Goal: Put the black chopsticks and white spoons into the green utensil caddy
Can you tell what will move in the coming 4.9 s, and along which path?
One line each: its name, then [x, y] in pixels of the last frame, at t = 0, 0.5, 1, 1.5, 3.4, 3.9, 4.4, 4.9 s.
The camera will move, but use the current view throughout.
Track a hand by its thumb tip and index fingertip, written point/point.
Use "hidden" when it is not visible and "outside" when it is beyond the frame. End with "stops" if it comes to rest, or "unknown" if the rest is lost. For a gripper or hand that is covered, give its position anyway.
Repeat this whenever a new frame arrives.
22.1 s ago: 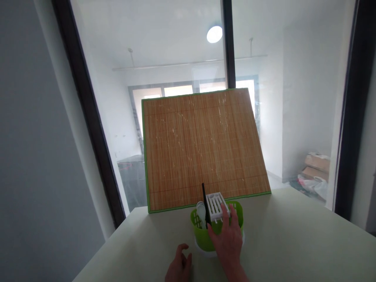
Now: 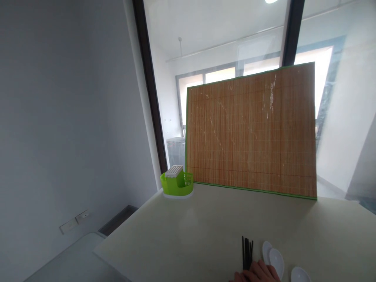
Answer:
green utensil caddy: [177, 185] [177, 185] [176, 184] hidden [244, 209] stops
black chopsticks: [247, 255] [247, 255] [247, 255] [247, 255] [230, 239] [225, 225] [226, 232] [225, 230]

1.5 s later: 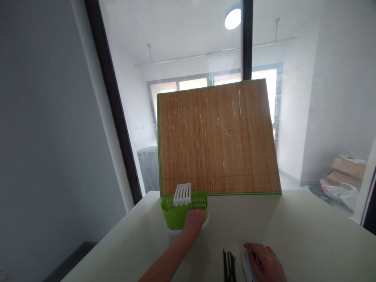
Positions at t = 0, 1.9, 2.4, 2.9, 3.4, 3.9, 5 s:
black chopsticks: [229, 266] [211, 259] [204, 244] [206, 253] [205, 250] [202, 189] [211, 197]
right hand: [250, 251]/[244, 248] [235, 268]/[228, 265] [208, 272]/[206, 272] [207, 272]/[206, 272] [215, 275]/[209, 272] [224, 252]/[219, 252] [223, 254]/[216, 256]

